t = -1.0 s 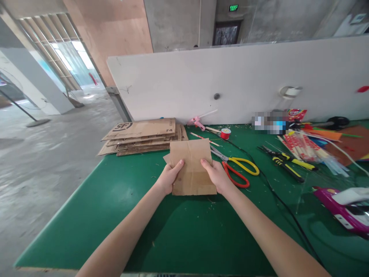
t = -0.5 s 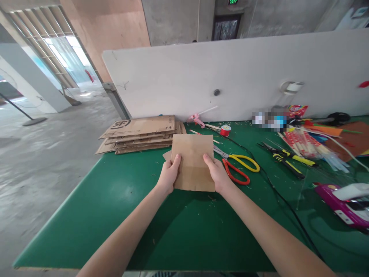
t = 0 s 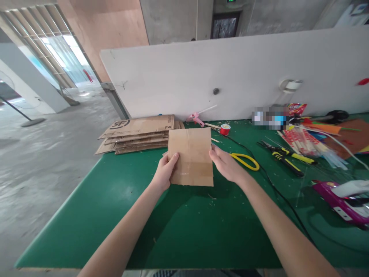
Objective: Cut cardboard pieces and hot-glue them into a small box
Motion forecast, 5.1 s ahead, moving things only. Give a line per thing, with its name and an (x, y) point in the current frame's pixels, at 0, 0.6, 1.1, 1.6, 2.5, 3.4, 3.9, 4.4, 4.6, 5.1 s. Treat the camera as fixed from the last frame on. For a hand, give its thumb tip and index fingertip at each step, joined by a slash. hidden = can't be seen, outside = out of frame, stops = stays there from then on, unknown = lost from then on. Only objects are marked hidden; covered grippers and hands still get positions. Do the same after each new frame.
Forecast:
plain brown cardboard piece: (191, 157) (177, 144) (177, 124) (180, 130) (174, 139) (174, 140) (177, 140) (177, 141) (177, 140) (179, 139)
red and yellow handled scissors: (238, 159) (229, 159) (230, 179) (229, 170) (219, 155) (218, 158) (219, 159) (219, 161) (219, 161) (220, 164)
left hand: (179, 153)/(179, 156) (171, 151)/(169, 145) (173, 137)/(169, 133) (183, 146)/(178, 142) (182, 152)/(178, 149) (184, 154)/(179, 152) (186, 154)/(181, 152) stops
right hand: (210, 151)/(206, 150) (233, 170)/(237, 165) (220, 178)/(222, 186) (216, 172)/(225, 180) (213, 165)/(218, 165) (213, 167)/(221, 167) (216, 166)/(223, 166) (216, 166)/(225, 169) (218, 166)/(226, 169) (216, 172)/(227, 174)

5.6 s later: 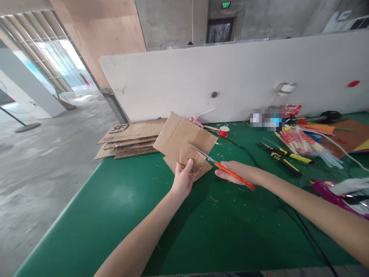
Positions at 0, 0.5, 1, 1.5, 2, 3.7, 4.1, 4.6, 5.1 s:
plain brown cardboard piece: (185, 142) (187, 143) (186, 143) (190, 145) (190, 144) (208, 149) (166, 127) (178, 140) (177, 141)
left hand: (194, 159)/(189, 156) (196, 160)/(192, 157) (180, 152)/(179, 151) (185, 153)/(182, 151) (184, 154)/(182, 151) (193, 159)/(196, 156) (171, 146)/(166, 144) (190, 157)/(184, 155) (191, 158)/(185, 154)

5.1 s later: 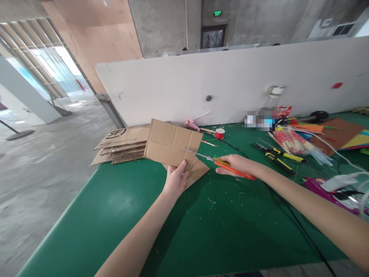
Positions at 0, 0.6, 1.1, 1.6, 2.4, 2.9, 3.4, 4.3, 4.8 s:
plain brown cardboard piece: (173, 145) (174, 145) (175, 146) (175, 145) (182, 147) (184, 147) (189, 136) (214, 164) (216, 171)
short plain cardboard strip: hidden hidden hidden hidden hidden hidden (179, 155) (190, 168) (168, 158)
red and yellow handled scissors: (220, 163) (220, 164) (221, 166) (220, 167) (218, 172) (218, 169) (220, 168) (241, 164) (241, 164)
left hand: (187, 160)/(181, 157) (188, 161)/(184, 156) (188, 161)/(182, 156) (181, 157)/(180, 154) (189, 161)/(188, 157) (189, 161)/(188, 157) (187, 160)/(185, 157) (190, 168)/(189, 162) (169, 156)/(166, 151)
right hand: (214, 172)/(223, 170) (214, 172)/(226, 171) (215, 173)/(230, 174) (215, 172)/(229, 176) (213, 177)/(224, 179) (214, 175)/(230, 178) (214, 174)/(230, 178) (209, 165)/(206, 159) (217, 163)/(214, 161)

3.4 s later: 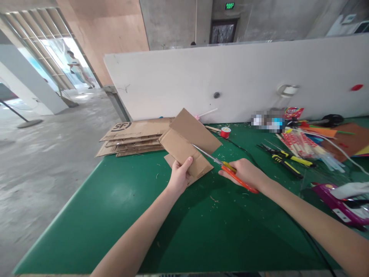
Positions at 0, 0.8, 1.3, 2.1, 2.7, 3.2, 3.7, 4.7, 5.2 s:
plain brown cardboard piece: (196, 132) (222, 162) (223, 170) (213, 168) (216, 166) (215, 173) (205, 186) stops
short plain cardboard strip: (183, 152) (195, 165) (172, 153) (182, 119) (190, 125) (197, 130) (226, 149) (253, 146) (251, 146)
red and yellow handled scissors: (226, 167) (247, 163) stops
left hand: (192, 157)/(189, 153) (195, 165)/(193, 159) (173, 151)/(170, 147) (183, 115)/(180, 115) unknown
right hand: (219, 173)/(235, 178) (214, 163)/(211, 156) (223, 162)/(219, 160) (210, 167)/(209, 160) (212, 167)/(210, 157) (210, 167)/(211, 160) (225, 154)/(223, 149) (259, 139)/(262, 141) (272, 153)/(274, 149)

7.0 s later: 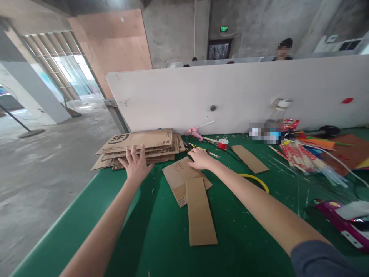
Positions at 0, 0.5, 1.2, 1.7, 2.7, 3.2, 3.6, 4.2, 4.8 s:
plain brown cardboard piece: (199, 211) (199, 211) (201, 198) (204, 183) (208, 184) (194, 193) (197, 175) (200, 181) (191, 202)
printed, taped cardboard piece: (180, 178) (180, 178) (180, 178) (190, 178) (192, 198) (193, 230) (199, 199) (208, 210) (206, 230)
left hand: (153, 162)/(143, 145) (143, 159)/(145, 144) (163, 173)/(162, 163) (175, 173)/(174, 168) (176, 177)/(179, 174) (173, 179)/(182, 178) (176, 173)/(178, 168) (182, 180)/(183, 179) (191, 204)/(196, 200)
right hand: (188, 163)/(188, 156) (203, 208)/(196, 197) (208, 195)/(201, 180) (203, 198)/(205, 178) (206, 192)/(211, 168) (198, 211)/(197, 177) (219, 176)/(229, 158) (219, 176)/(222, 159) (211, 185)/(208, 168)

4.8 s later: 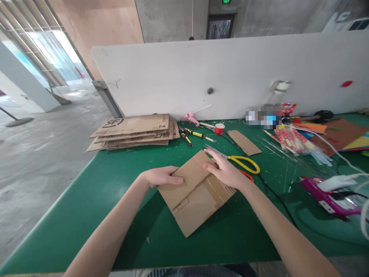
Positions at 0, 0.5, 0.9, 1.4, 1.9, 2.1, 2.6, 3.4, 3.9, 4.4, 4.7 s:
plain brown cardboard piece: (186, 179) (183, 157) (182, 157) (173, 154) (155, 142) (150, 142) (157, 140) (165, 145) (162, 143) (161, 144) (162, 147)
printed, taped cardboard piece: (198, 198) (201, 159) (200, 158) (191, 152) (171, 133) (166, 131) (172, 128) (182, 133) (179, 128) stops
red and yellow handled scissors: (234, 161) (234, 161) (234, 161) (229, 162) (222, 165) (216, 177) (214, 186) (211, 183) (213, 180) stops
left hand: (186, 181)/(191, 178) (184, 159)/(185, 159) (185, 160)/(184, 159) (179, 159)/(175, 155) (161, 142)/(160, 141) (155, 141)/(155, 139) (160, 139)/(160, 139) (169, 145)/(168, 144) (167, 145)/(164, 142) (167, 147)/(164, 143) (167, 148)/(165, 147)
right hand: (205, 164)/(203, 150) (215, 154)/(219, 142) (210, 160)/(209, 150) (235, 174)/(236, 168) (228, 164)/(225, 175) (218, 180)/(219, 185) (218, 191)/(209, 186) (210, 193)/(216, 196) (206, 186)/(220, 191) (207, 188)/(222, 193) (209, 184)/(223, 191)

